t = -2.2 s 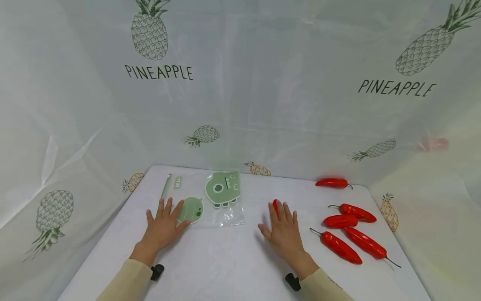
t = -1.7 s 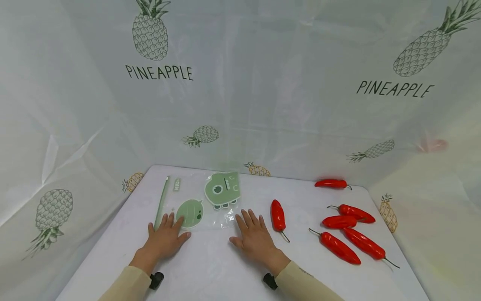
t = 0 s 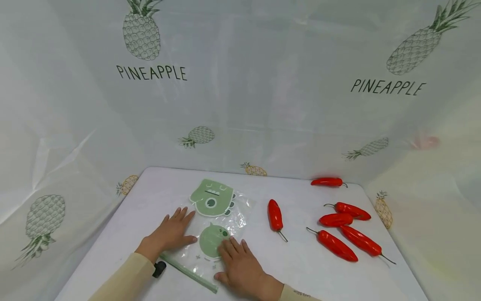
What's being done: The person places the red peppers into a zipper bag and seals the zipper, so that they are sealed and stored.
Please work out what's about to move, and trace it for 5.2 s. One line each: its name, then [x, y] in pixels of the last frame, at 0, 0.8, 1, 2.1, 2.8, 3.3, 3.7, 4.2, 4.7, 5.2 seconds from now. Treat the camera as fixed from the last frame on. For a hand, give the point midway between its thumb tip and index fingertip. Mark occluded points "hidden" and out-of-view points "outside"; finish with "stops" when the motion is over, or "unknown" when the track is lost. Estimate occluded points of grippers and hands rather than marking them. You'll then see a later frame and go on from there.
left hand: [193, 229] [189, 247] [191, 257] [213, 258] [216, 261] [227, 248] [237, 240] [248, 231] [243, 231] [237, 230]
right hand: [216, 266] [237, 247] [240, 240] [241, 235] [247, 224] [273, 208] [276, 210] stops

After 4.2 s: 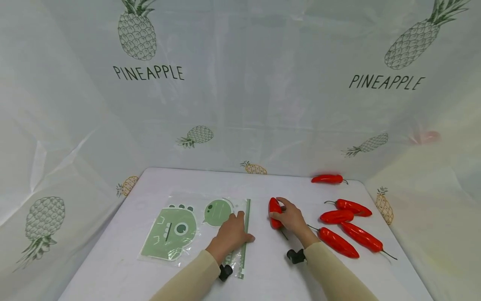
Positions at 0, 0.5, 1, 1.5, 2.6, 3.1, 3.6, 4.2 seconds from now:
clear zipper bag with green dinosaur print: [198, 231] [198, 230] [197, 230] [202, 228] [205, 226] [209, 227] [210, 226] [219, 220]
red pepper: [275, 213] [275, 213] [275, 213] [277, 213] [272, 210] [255, 208] [249, 220] [257, 217]
left hand: [249, 230] [244, 229] [238, 229] [240, 222] [242, 219] [248, 222] [246, 218] [249, 222]
right hand: [277, 209] [277, 209] [279, 209] [280, 212] [273, 206] [256, 203] [248, 214] [257, 212]

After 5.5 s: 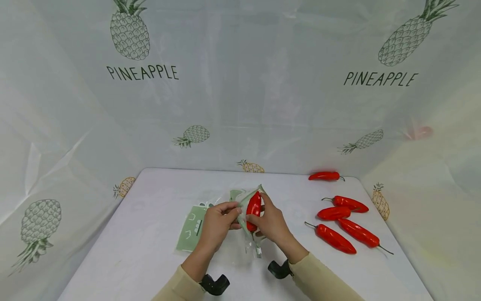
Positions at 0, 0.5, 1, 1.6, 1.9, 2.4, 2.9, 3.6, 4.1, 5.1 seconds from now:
red pepper: [253, 212] [239, 208] [224, 203] stops
left hand: [242, 209] [242, 210] [244, 214] [247, 215] [248, 217] [248, 217] [245, 216] stops
right hand: [254, 207] [253, 206] [254, 203] [258, 203] [266, 202] [283, 202] [306, 208] [339, 222] [336, 229] [327, 231]

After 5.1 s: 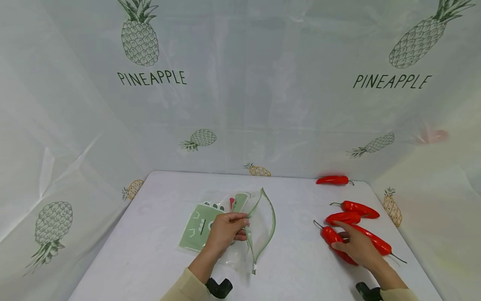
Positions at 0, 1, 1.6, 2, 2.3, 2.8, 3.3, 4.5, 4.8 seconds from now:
red pepper: [337, 244] [323, 238] [315, 232] [307, 229] [301, 227] [289, 228] [275, 231] [265, 227] [261, 228]
left hand: [251, 221] [250, 221] [250, 220] [250, 220] [250, 219] [251, 218] [252, 219] [260, 222] [256, 216]
right hand: [336, 237] [324, 229] [317, 222] [309, 219] [304, 218] [290, 217] [274, 219] [265, 216] [261, 218]

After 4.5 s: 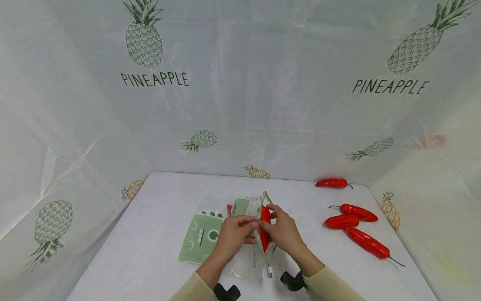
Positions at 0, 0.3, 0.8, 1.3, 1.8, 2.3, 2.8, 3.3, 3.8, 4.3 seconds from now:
red pepper: [265, 228] [261, 230] [258, 233] [256, 231] [241, 241] stops
left hand: [260, 224] [255, 217] [249, 211] [252, 214] [251, 215] [253, 218] stops
right hand: [264, 217] [261, 220] [256, 224] [260, 219] [260, 219] [262, 216] [270, 216] [276, 216] [286, 214] [308, 212]

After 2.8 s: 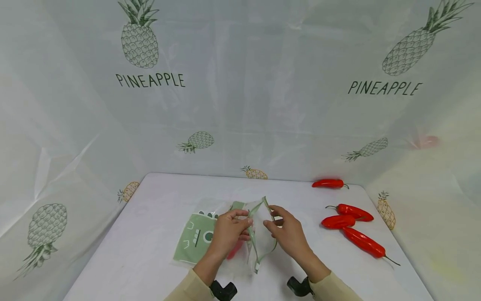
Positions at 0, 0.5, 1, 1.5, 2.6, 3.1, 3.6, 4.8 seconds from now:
red pepper: [365, 242] [365, 242] [365, 242] [365, 242] [365, 242] [363, 242] [362, 241] [331, 227]
right hand: [268, 217] [273, 217] [283, 215] [305, 213] [357, 224] [365, 235] [367, 239] [333, 224]

